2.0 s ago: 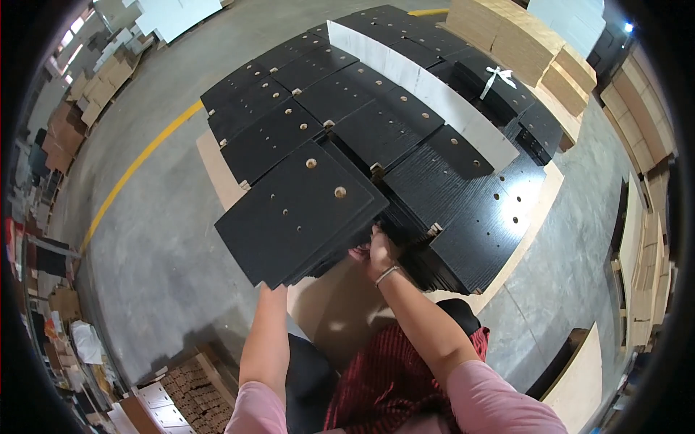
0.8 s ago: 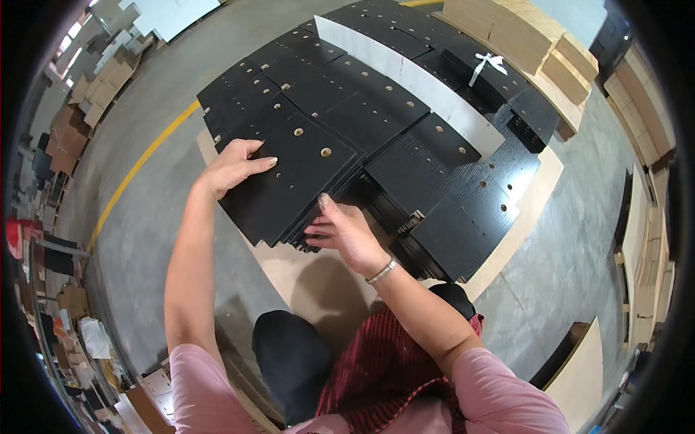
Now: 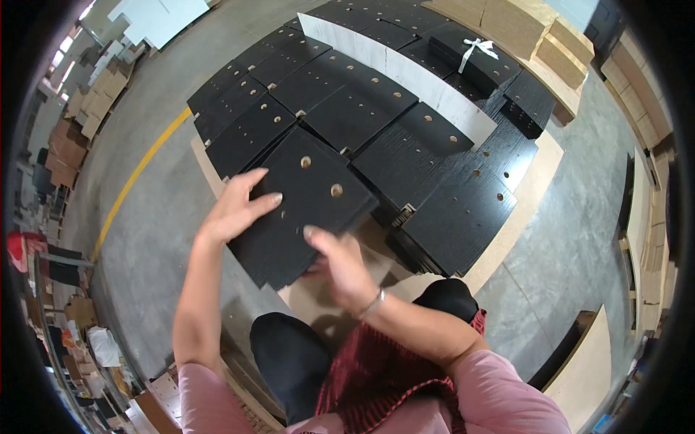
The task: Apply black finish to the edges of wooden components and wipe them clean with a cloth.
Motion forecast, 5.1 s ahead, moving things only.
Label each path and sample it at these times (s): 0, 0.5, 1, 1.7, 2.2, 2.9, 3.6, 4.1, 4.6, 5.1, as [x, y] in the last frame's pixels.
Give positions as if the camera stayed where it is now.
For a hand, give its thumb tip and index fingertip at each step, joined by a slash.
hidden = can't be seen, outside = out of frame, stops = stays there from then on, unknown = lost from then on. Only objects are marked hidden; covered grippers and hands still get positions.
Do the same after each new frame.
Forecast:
small bunch of black drilled panels: [299, 208] [329, 295] [336, 255] [316, 266] [316, 266] [316, 266] [316, 266] [324, 272] [342, 284] [350, 282]
left hand: [279, 199]/[276, 184] [324, 290]/[318, 272] [311, 267]/[306, 251] [292, 258]/[286, 238] [283, 238]/[286, 226] [236, 191]/[264, 184] [275, 224]/[287, 215] [272, 221]/[288, 223] [310, 256]/[313, 257] [313, 248]/[313, 243]
right hand: [305, 231]/[305, 224] [348, 314]/[344, 309] [365, 263]/[358, 265] [333, 241]/[336, 238] [285, 193]/[287, 199] [291, 185]/[291, 201] [316, 241]/[319, 238] [337, 233]/[337, 227] [340, 241]/[347, 227] [332, 231]/[329, 226]

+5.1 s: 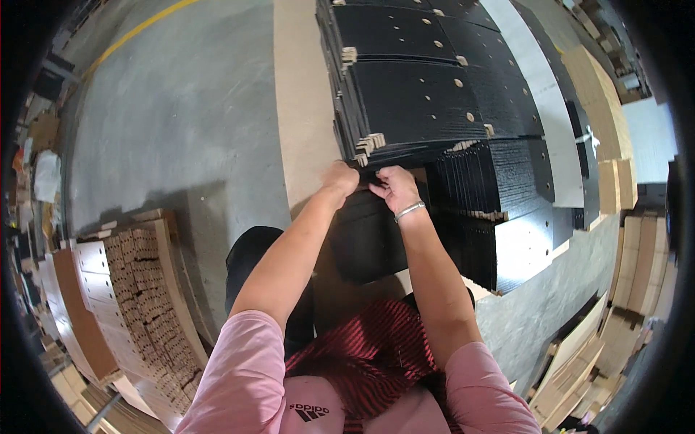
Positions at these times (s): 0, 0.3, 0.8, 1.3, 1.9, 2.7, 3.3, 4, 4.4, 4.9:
small bunch of black drilled panels: [369, 237] [369, 237] [369, 237] [369, 237] [369, 237] [382, 222] [388, 198] stops
left hand: [346, 177]/[345, 172] [355, 170]/[355, 168] [368, 160]/[348, 145] [357, 162]/[355, 142] [338, 87]/[359, 88] [340, 209]/[330, 200] [354, 189]/[341, 180] [349, 195]/[346, 192] [335, 196]/[339, 199] [348, 200]/[351, 203]
right hand: [379, 173]/[378, 167] [377, 172]/[377, 168] [380, 164]/[379, 153] [373, 174]/[368, 169] [399, 160]/[392, 159] [406, 230]/[404, 230] [398, 216]/[397, 214] [390, 215]/[383, 213] [385, 215]/[380, 211] [384, 211]/[379, 209]

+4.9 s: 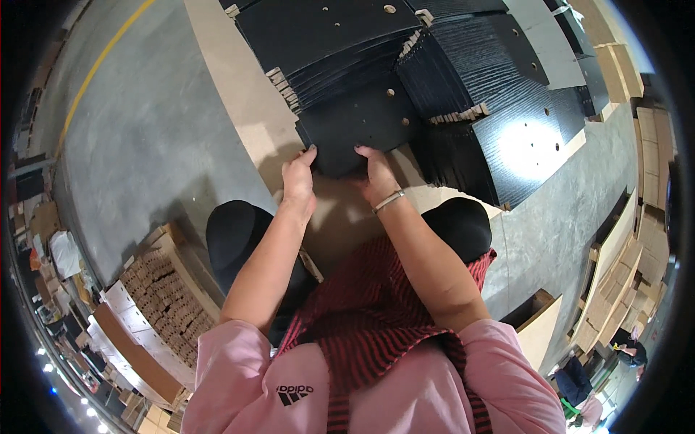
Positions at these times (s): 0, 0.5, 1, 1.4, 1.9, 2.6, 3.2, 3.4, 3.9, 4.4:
left hand: [312, 148]/[316, 149] [328, 145]/[324, 141] [325, 141]/[315, 130] [334, 166]/[349, 158] [369, 236]/[368, 232] [377, 432]/[383, 426] outside outside outside outside
right hand: [355, 145]/[353, 144] [373, 138]/[367, 137] [367, 158]/[361, 146] [368, 170]/[351, 174] [367, 223]/[367, 226] [385, 176]/[398, 176] [294, 419]/[299, 413] [299, 425]/[301, 422] outside outside/[296, 430]

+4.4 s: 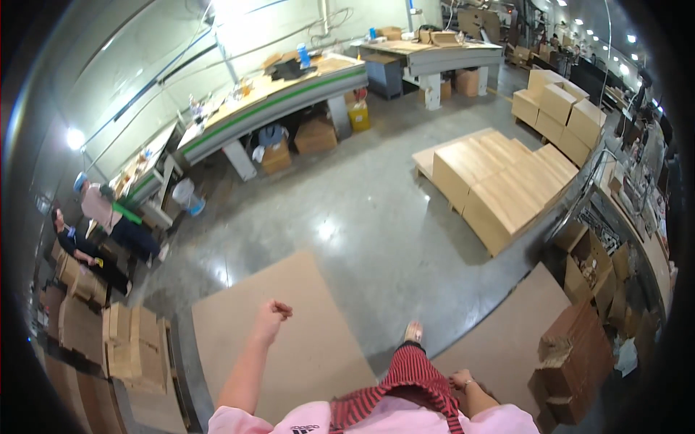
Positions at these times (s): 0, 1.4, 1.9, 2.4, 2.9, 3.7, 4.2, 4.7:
white cloth: hidden [231, 104] [231, 104] [231, 104] [231, 104] [231, 104] [234, 107] [248, 103]
left hand: [285, 312]/[286, 308] [293, 118]/[296, 117] unknown
right hand: [449, 376]/[449, 380] [385, 181]/[388, 186] [350, 125]/[352, 126] [325, 133]/[327, 135] [291, 105]/[292, 106] [256, 105]/[258, 105] [235, 110]/[232, 107] [250, 102]/[250, 102]

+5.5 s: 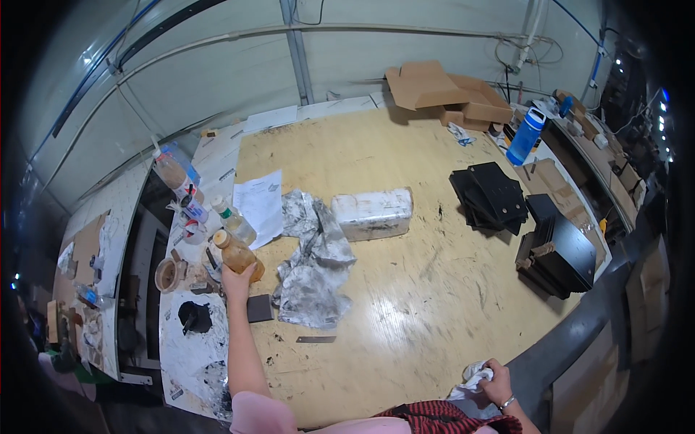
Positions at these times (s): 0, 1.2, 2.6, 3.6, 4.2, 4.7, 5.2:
grey stained rag: [315, 271] [470, 329] [514, 300] [463, 321] [316, 345] [439, 357] [298, 344]
white cloth: [474, 382] outside hidden outside outside [521, 379] [391, 328]
left hand: [251, 266]/[234, 257] [457, 335]/[460, 330] [513, 308]/[513, 298] [457, 336]/[462, 318] [316, 352]/[318, 333] [427, 357]/[432, 347] [347, 351]/[331, 315]
right hand: [480, 382]/[485, 371] outside outside outside outside [526, 383]/[531, 373] [398, 323]/[395, 314]

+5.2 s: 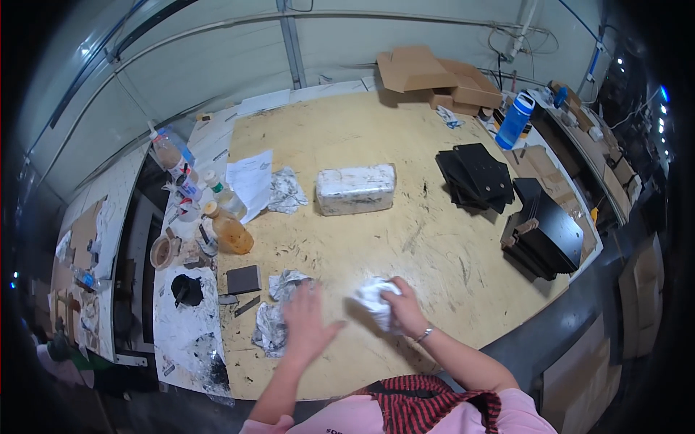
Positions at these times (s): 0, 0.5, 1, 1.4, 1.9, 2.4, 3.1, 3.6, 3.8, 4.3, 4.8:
white cloth: [375, 301] [276, 244] [295, 246] stops
stack of black notched panels: [544, 237] [544, 237] [544, 237] [523, 237] [518, 260] [475, 284] [459, 281] [472, 298] [477, 304] [467, 289] [408, 241]
left hand: [331, 322]/[316, 285] [297, 293]/[294, 263] [425, 255]/[428, 253] [484, 217]/[489, 222] [473, 237]/[478, 240] [416, 294]/[425, 290] [417, 259]/[414, 265] [428, 272]/[409, 281] [432, 275]/[412, 270] [429, 263]/[411, 260] [386, 216]/[371, 201]
right hand: [381, 295]/[379, 287] [428, 322]/[428, 319] [544, 309]/[534, 309] [546, 260]/[530, 257] [527, 274]/[514, 269] [484, 265]/[464, 273] [487, 296]/[469, 298] [495, 310]/[483, 306] [498, 319]/[487, 313] [487, 324]/[479, 317] [415, 288]/[406, 278]

